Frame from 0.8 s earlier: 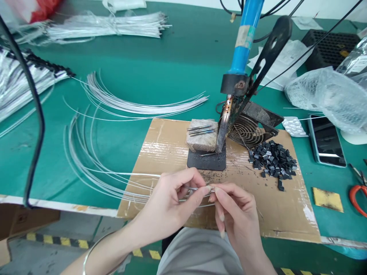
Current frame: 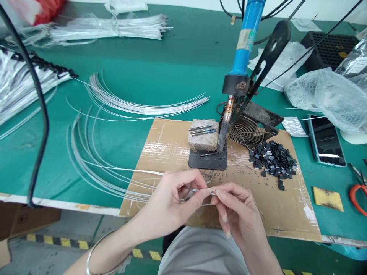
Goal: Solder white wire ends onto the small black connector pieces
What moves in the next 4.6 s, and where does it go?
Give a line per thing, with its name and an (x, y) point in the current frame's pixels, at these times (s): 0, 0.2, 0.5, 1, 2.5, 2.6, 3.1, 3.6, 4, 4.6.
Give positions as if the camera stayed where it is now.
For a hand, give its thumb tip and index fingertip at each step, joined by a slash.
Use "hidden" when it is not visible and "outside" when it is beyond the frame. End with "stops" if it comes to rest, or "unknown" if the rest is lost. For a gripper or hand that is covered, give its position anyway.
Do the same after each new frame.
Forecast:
small bunch of white wires: (148, 173) (148, 174) (147, 176) (147, 179) (144, 184) (144, 184) (141, 185) (141, 178) (139, 171) (133, 178)
right hand: (219, 192)/(213, 196) (219, 189)/(211, 193) (218, 187)/(212, 190) (218, 187)/(212, 193) (220, 190)/(210, 188) (217, 192)/(210, 189) (217, 192)/(212, 193) (219, 195)/(215, 201) (217, 194)/(215, 201) (218, 193)/(213, 198)

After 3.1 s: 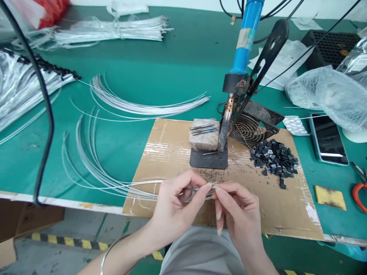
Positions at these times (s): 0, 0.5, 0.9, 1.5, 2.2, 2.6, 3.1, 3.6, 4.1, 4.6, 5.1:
small bunch of white wires: (143, 183) (143, 176) (141, 170) (136, 176) (133, 180) (133, 181) (133, 182) (145, 169) (136, 184) hidden hidden
left hand: (207, 185)/(206, 196) (206, 189)/(205, 202) (205, 188)/(203, 202) (205, 187)/(205, 199) (204, 187)/(205, 198) (205, 187)/(206, 196) (205, 185)/(207, 194) (209, 190)/(214, 198) (197, 184)/(202, 186) (184, 153)/(187, 155) (173, 117)/(171, 116)
right hand: (218, 190)/(213, 191) (220, 193)/(216, 199) (218, 192)/(216, 199) (219, 191)/(214, 196) (219, 191)/(213, 191) (218, 190)/(213, 190) (221, 187)/(213, 189) (281, 181)/(266, 180) (274, 184)/(262, 186) (271, 186)/(261, 188) (266, 183)/(257, 187)

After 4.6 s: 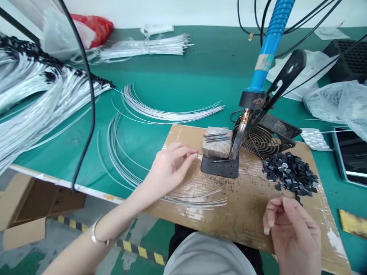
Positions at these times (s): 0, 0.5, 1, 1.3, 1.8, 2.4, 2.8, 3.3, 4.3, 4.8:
small bunch of white wires: hidden hidden (162, 118) (163, 117) (152, 162) (155, 165) (155, 167) (158, 171) (161, 172) (162, 171)
left hand: (197, 159)/(200, 161) (188, 124)/(186, 123) (189, 114)/(189, 116) (181, 108)/(182, 108) (192, 193)/(184, 204) (194, 189)/(185, 203) (194, 191)/(185, 206) (216, 199)/(218, 211) (221, 187)/(216, 198) (220, 189)/(215, 199)
right hand: (285, 203)/(274, 203) (280, 199)/(270, 202) (276, 198)/(267, 200) (274, 199)/(266, 200) (236, 211)/(232, 212) (239, 206)/(232, 210) (228, 206)/(230, 217) (227, 203)/(227, 214) (230, 191)/(224, 186) (228, 192)/(223, 192)

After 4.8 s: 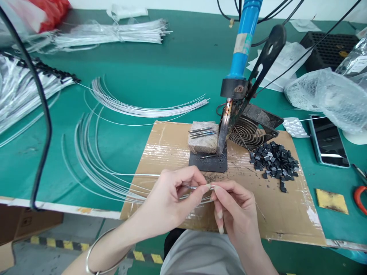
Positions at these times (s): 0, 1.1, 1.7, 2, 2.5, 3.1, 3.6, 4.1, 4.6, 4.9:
small bunch of white wires: (140, 175) (139, 178) (139, 180) (138, 181) (138, 182) stops
left hand: (207, 186)/(204, 196) (205, 186)/(206, 198) (208, 190)/(205, 202) (209, 192)/(205, 203) (206, 190)/(206, 201) (208, 188)/(205, 200) (208, 192)/(206, 203) (209, 192)/(205, 204) stops
right hand: (216, 188)/(211, 188) (218, 187)/(213, 190) (218, 190)/(216, 199) (219, 191)/(215, 200) (222, 191)/(217, 196) (222, 191)/(215, 192) (218, 192)/(213, 193) (219, 194)/(214, 196) stops

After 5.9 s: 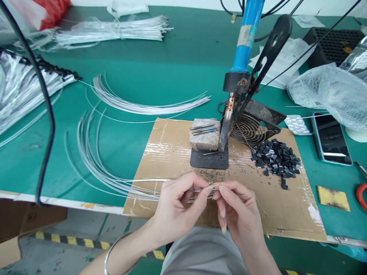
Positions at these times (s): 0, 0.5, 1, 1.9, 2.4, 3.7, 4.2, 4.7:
small bunch of white wires: (140, 180) (141, 180) (141, 180) (141, 181) (133, 183) hidden hidden hidden
small bunch of white wires: hidden hidden hidden hidden hidden (141, 107) (139, 158) (136, 165)
left hand: (207, 187)/(207, 197) (207, 186)/(205, 196) (207, 188)/(206, 198) (206, 186)/(208, 194) (202, 184)/(210, 182) (166, 97)/(163, 102) (181, 190)/(167, 198) (205, 196)/(201, 210)
right hand: (222, 187)/(215, 188) (219, 190)/(215, 188) (220, 190)/(218, 195) (230, 185)/(221, 184) (287, 188)/(273, 185) (273, 188)/(264, 188) (218, 205)/(215, 214) (217, 199)/(214, 213)

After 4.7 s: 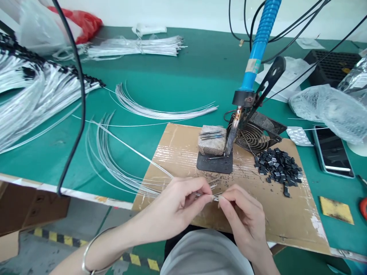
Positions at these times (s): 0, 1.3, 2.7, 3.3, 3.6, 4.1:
left hand: (211, 195)/(206, 208) (217, 190)/(216, 200) (216, 186)/(215, 195) stops
right hand: (221, 198)/(219, 212) (228, 191)/(222, 193) (230, 189)/(222, 185) (228, 191)/(224, 195) (229, 190)/(222, 194) (228, 189)/(221, 190)

